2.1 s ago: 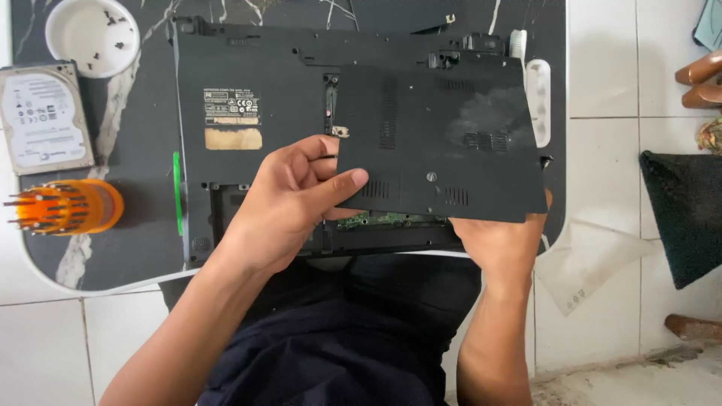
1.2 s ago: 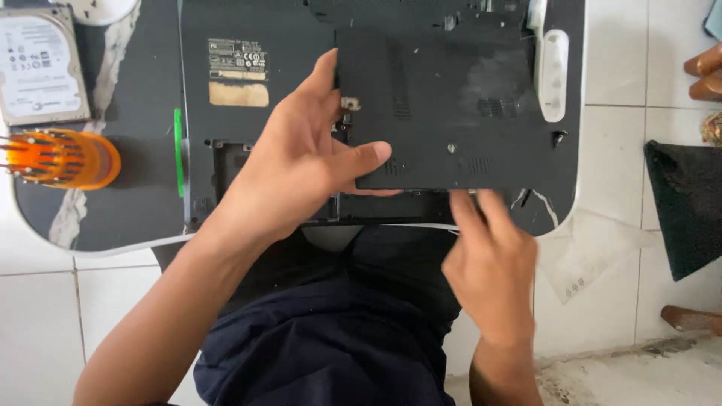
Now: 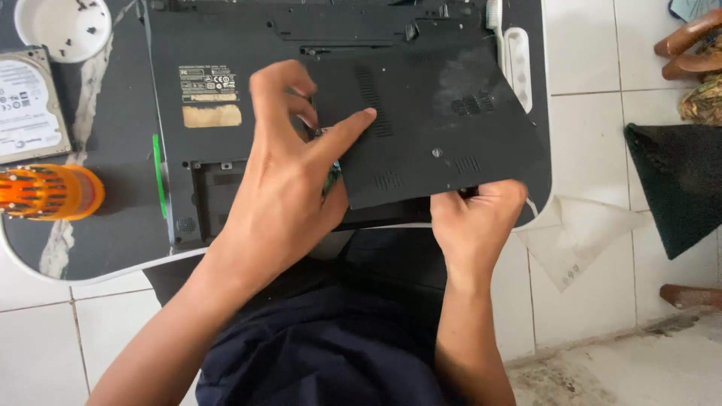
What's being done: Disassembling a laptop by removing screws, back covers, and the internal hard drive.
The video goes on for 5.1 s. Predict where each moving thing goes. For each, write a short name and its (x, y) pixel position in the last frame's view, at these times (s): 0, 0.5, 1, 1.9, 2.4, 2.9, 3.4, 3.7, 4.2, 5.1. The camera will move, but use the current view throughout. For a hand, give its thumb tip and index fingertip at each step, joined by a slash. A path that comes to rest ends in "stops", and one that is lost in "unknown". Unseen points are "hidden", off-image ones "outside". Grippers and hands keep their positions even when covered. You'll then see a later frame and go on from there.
black vented laptop back cover: (423, 124) (415, 117) (398, 113) (397, 100) (398, 97) (403, 93) (398, 90) (399, 92) (391, 91) (391, 94)
left hand: (313, 158)/(363, 112) (332, 124)/(372, 117) (361, 131)/(364, 139) (331, 127)/(356, 121) (330, 130)/(361, 121) (334, 125)/(366, 118) (337, 113)/(362, 115) (333, 113)/(359, 114) (337, 112)/(346, 117) (335, 111)/(345, 120)
right hand: (446, 160)/(464, 206) (439, 145)/(451, 127) (432, 146)/(435, 140) (431, 157)/(438, 194) (431, 149)/(448, 196) (427, 146)/(452, 195) (425, 151)/(442, 187) (428, 152)/(442, 188) (427, 157)/(441, 191) (437, 172)/(440, 199)

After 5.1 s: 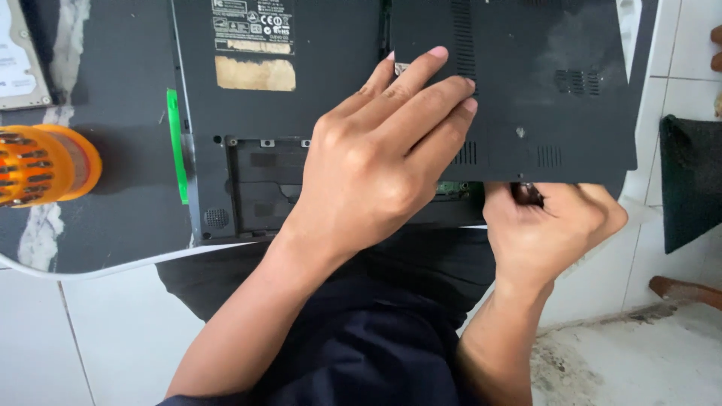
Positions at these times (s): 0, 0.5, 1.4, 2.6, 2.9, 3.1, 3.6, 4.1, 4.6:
black vented laptop back cover: (510, 79) (508, 79) (506, 80) (513, 77) (515, 81) (512, 72) (517, 79) (521, 83) (526, 78)
left hand: (454, 104)/(459, 115) (447, 102)/(458, 115) (421, 144)/(454, 115) (432, 137)/(467, 107) (440, 112)/(467, 109) (435, 116)/(465, 99) (442, 112)/(467, 106) (474, 108)/(458, 135) (476, 103)/(464, 119)
right hand: (523, 177)/(526, 213) (530, 193)/(541, 225) (536, 195)/(540, 228) (532, 185)/(535, 216) (533, 189)/(529, 223) (533, 189)/(547, 223) (534, 192)/(540, 224) (526, 201)/(550, 231) (525, 183)/(544, 228)

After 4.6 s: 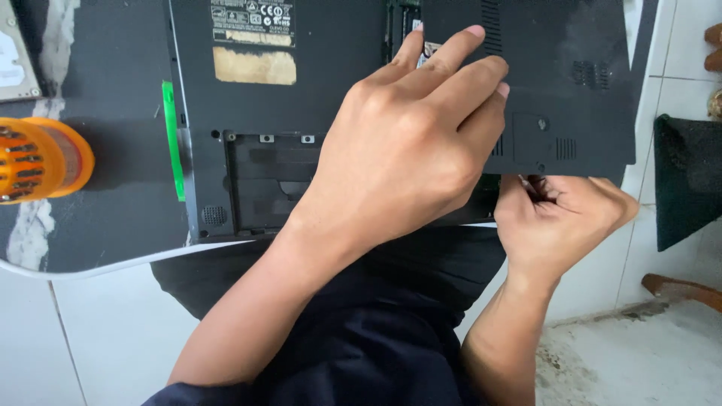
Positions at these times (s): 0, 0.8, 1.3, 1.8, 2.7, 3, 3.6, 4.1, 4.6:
black vented laptop back cover: (532, 72) (532, 75) (519, 74) (533, 71) (573, 62) (559, 62) (557, 66) (506, 58) (493, 65)
left hand: (485, 96)/(471, 113) (481, 98)/(467, 121) (465, 101)/(459, 114) (489, 91)/(480, 111) (475, 115)/(545, 96) (464, 105)/(532, 98) (518, 96)/(528, 107) (441, 154)/(467, 105) (477, 175)/(467, 140)
right hand: (528, 180)/(548, 225) (528, 190)/(548, 225) (522, 178)/(531, 218) (528, 170)/(549, 220) (551, 126)/(553, 164) (553, 144)/(580, 184) (546, 163)/(563, 153) (551, 150)/(585, 179) (545, 150)/(558, 173)

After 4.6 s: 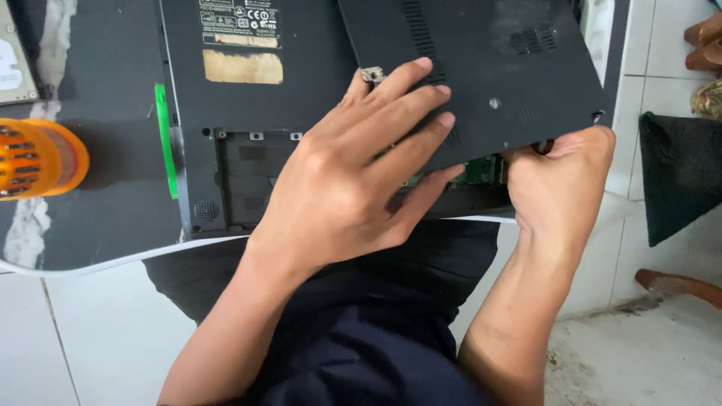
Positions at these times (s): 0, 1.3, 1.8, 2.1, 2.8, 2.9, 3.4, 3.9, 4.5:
black vented laptop back cover: (472, 61) (461, 70) (460, 70) (463, 69) (480, 47) (488, 56) (496, 105) (512, 62) (499, 75)
left hand: (458, 162)/(447, 130) (448, 171)/(431, 145) (444, 168)/(428, 142) (447, 165)/(432, 139) (463, 169)/(449, 140) (463, 179)/(452, 148) (462, 197)/(459, 180) (467, 157)/(481, 155) (471, 166)/(473, 174)
right hand: (527, 143)/(539, 163) (525, 143)/(518, 145) (505, 149)/(537, 184) (501, 144)/(518, 176) (556, 154)/(552, 145) (600, 153)/(606, 137) (585, 165)/(595, 141) (574, 157)/(598, 111) (560, 169)/(569, 176)

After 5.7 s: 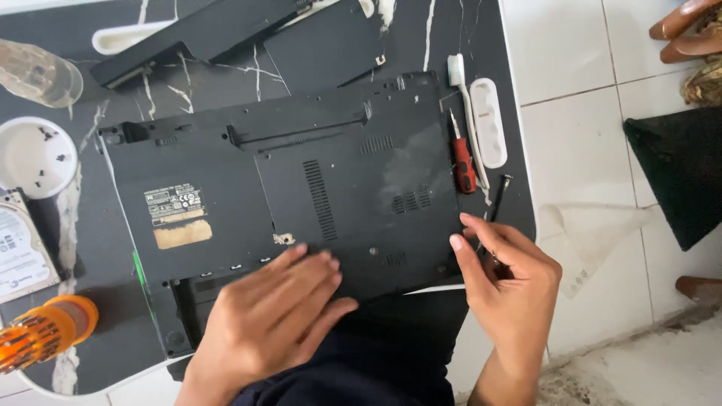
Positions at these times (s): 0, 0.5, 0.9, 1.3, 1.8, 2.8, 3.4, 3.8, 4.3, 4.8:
black vented laptop back cover: (361, 214) (366, 210) (367, 205) (369, 199) (369, 219) (374, 207) (373, 206) (365, 201) (374, 202) (370, 205)
left hand: (356, 301)/(336, 281) (401, 286)/(365, 138) (403, 280)/(363, 141) (410, 276)/(364, 136) (410, 285)/(380, 154) (412, 279)/(380, 147) (409, 280)/(382, 150) (401, 269)/(377, 145) (417, 277)/(392, 147) (342, 286)/(294, 124)
right hand: (458, 237)/(464, 219) (477, 245)/(480, 218) (483, 249)/(474, 233) (469, 241)/(471, 248) (459, 237)/(475, 245) (461, 225)/(465, 193) (460, 219)/(466, 189) (455, 218)/(455, 190) (449, 226)/(462, 198) (443, 227)/(459, 187)

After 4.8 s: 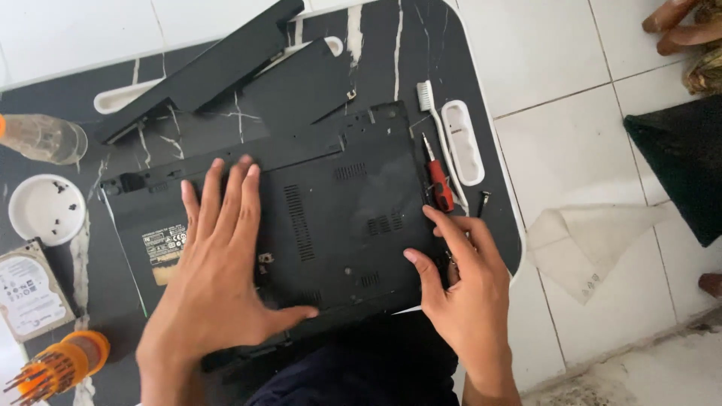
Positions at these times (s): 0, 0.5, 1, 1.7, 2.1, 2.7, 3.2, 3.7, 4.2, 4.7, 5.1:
left hand: (319, 311)/(255, 169) (316, 323)/(266, 194) (329, 321)/(274, 193) (404, 284)/(369, 167) (402, 288)/(367, 167) (401, 287)/(359, 174) (399, 294)/(363, 181) (428, 179)/(386, 120) (398, 137)/(376, 128) (408, 135)/(395, 116) (405, 124)/(397, 128)
right hand: (412, 249)/(426, 210) (400, 262)/(422, 222) (362, 247)/(403, 173) (396, 246)/(403, 193) (406, 222)/(411, 182) (378, 172)/(387, 125) (396, 200)/(403, 136) (418, 226)/(416, 189) (424, 226)/(409, 178) (410, 261)/(415, 200) (414, 260)/(415, 201)

